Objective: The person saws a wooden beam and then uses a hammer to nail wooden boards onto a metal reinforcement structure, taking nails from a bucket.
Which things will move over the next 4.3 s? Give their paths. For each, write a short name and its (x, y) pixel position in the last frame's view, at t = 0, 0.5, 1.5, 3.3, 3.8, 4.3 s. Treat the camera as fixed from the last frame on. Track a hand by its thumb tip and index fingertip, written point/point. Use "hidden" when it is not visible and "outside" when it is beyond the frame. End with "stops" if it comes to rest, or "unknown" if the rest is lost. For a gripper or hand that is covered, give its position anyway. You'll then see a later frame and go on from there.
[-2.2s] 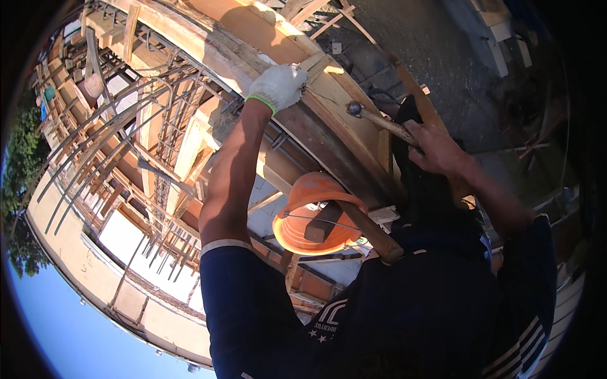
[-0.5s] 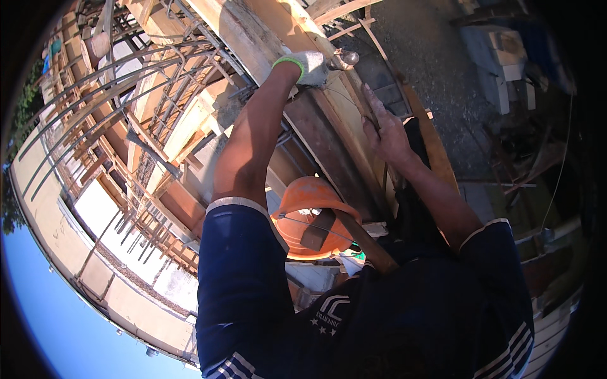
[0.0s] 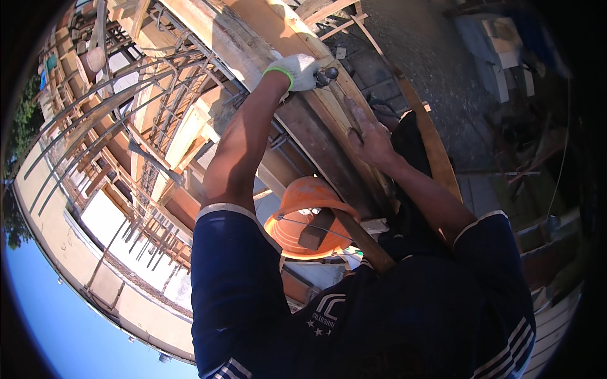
hammer with wooden handle: (341, 100) (354, 91) (365, 82) (321, 53) (326, 47) (351, 75)
left hand: (314, 80)/(309, 75) (312, 76)/(314, 72) (348, 99)/(346, 95) (321, 74)/(326, 67) stops
right hand: (355, 131)/(352, 96) (360, 123)/(363, 87) (366, 107)/(374, 78) (320, 73)/(323, 65) (325, 63)/(328, 56) (359, 84)/(344, 52)

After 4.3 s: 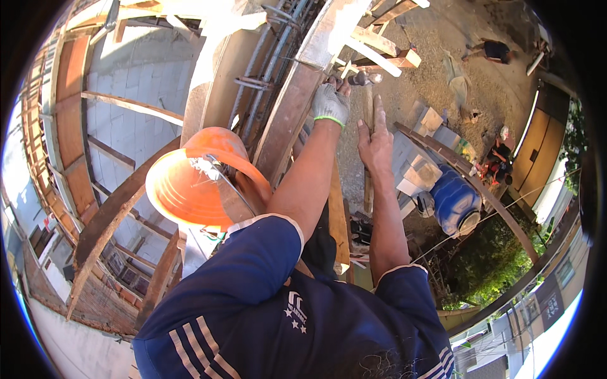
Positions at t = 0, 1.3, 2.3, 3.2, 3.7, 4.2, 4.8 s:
hammer with wooden handle: (368, 112) (374, 121) (381, 122) (341, 121) (345, 116) (358, 121) (406, 178)
left hand: (330, 78)/(333, 77) (321, 81)/(330, 74) (325, 82)/(335, 76) (301, 72)/(281, 86) (302, 73)/(280, 87) (303, 68)/(279, 81) (303, 76)/(278, 87)
right hand: (365, 122)/(384, 98) (364, 129)/(371, 129) (359, 144)/(359, 145) (333, 141)/(334, 143) (335, 141)/(339, 141) (340, 142)/(343, 140) (358, 132)/(361, 129)

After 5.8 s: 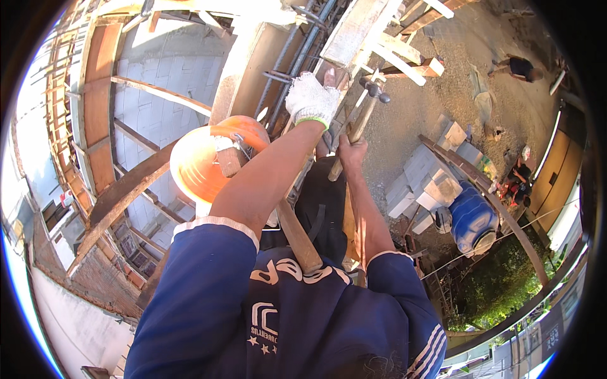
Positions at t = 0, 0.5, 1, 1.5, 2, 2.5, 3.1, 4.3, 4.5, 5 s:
hammer with wooden handle: (362, 117) (389, 152) (396, 119) (112, 183) (78, 270) (75, 254) (85, 255) (80, 253) (82, 253) (81, 245)
short grey wooden block: hidden (281, 12) (281, 12) (281, 12) (281, 12) (281, 12) hidden (316, 14) (311, 12) outside
left hand: (331, 78)/(310, 86) (344, 75)/(311, 59) (355, 53)/(342, 61) (75, 156)/(95, 161) (68, 274)/(77, 241) (57, 257)/(65, 245) (67, 257)/(80, 252) (63, 248)/(74, 243) (59, 244)/(71, 238) (58, 243)/(68, 237)
right hand: (343, 138)/(344, 142) (373, 177)/(376, 180) (381, 153)/(388, 151) (241, 75)/(260, 46) (298, 17)/(304, 7) (288, 26)/(296, 21) (306, 26)/(315, 16) (323, 9)/outside (313, 14)/(318, 7) (314, 6)/outside

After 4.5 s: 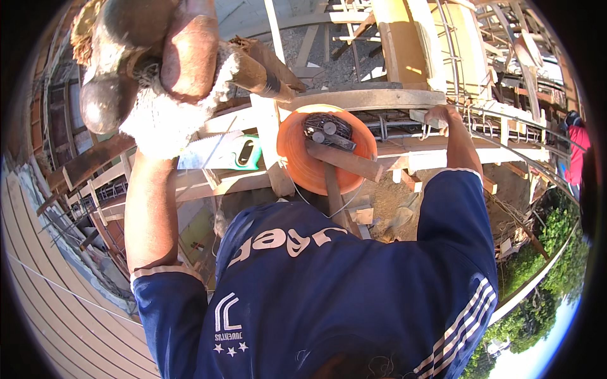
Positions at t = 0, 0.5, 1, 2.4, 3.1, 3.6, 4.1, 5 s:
hammer with wooden handle: (204, 66) (228, 58) (221, 55) (209, 77) (220, 82) (218, 73) (223, 80) (220, 110)
orange bucket of nails and tools: (326, 149) (326, 149) (326, 149) (326, 149) (326, 149) (325, 141) (345, 150) (259, 132)
short grey wooden block: (427, 117) (442, 127) (410, 148) (379, 106) stops
left hand: outside/(204, 13) outside/(206, 4) outside/(192, 4) outside/(183, 28) outside outside outside (255, 13)/outside
right hand: (428, 122)/(430, 117) (439, 132)/(442, 126) (399, 160)/(417, 154) (380, 131)/(393, 123) (364, 178)/(360, 165) (342, 163)/(345, 155) (360, 178)/(362, 169) (300, 132)/(297, 126)

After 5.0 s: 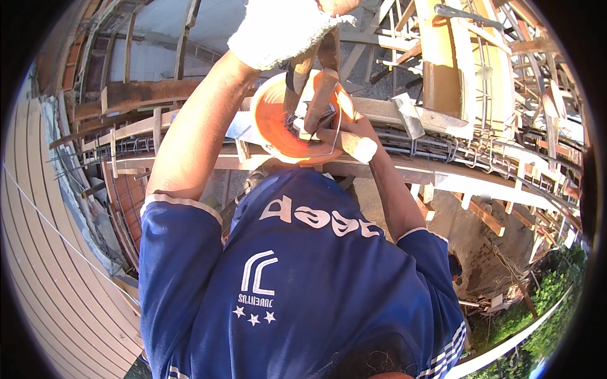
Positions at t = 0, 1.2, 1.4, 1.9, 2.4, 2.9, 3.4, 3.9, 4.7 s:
hammer with wooden handle: (305, 55) (302, 35) (296, 36) (295, 32) (280, 45) (280, 45) (312, 53) hidden hidden
left hand: outside outside/(295, 0) outside outside outside outside outside outside outside
right hand: (337, 126)/(334, 121) (311, 236)/(317, 231) (316, 231)/(321, 228) (439, 186)/(434, 191) (453, 175)/(443, 187) (454, 177)/(444, 190) (454, 174)/(443, 182) (452, 170)/(441, 178) (450, 175)/(440, 185)

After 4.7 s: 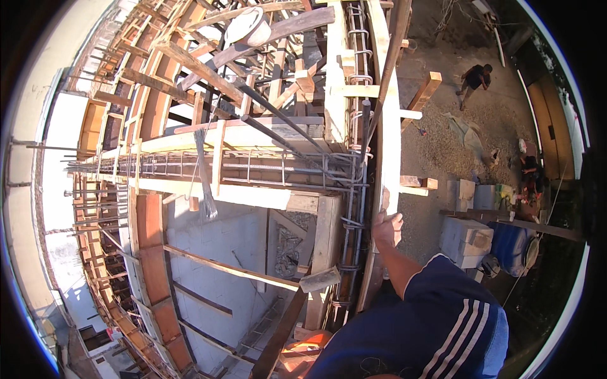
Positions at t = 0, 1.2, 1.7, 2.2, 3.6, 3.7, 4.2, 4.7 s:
left hand: (227, 378)/(232, 369) outside outside outside outside outside outside (323, 364)/(321, 365)
right hand: (383, 211)/(395, 218) (388, 206)/(402, 213) (389, 207)/(405, 213) (389, 206)/(406, 213) (382, 206)/(396, 214) (381, 204)/(395, 211) (381, 201)/(385, 206) (365, 214)/(365, 210)

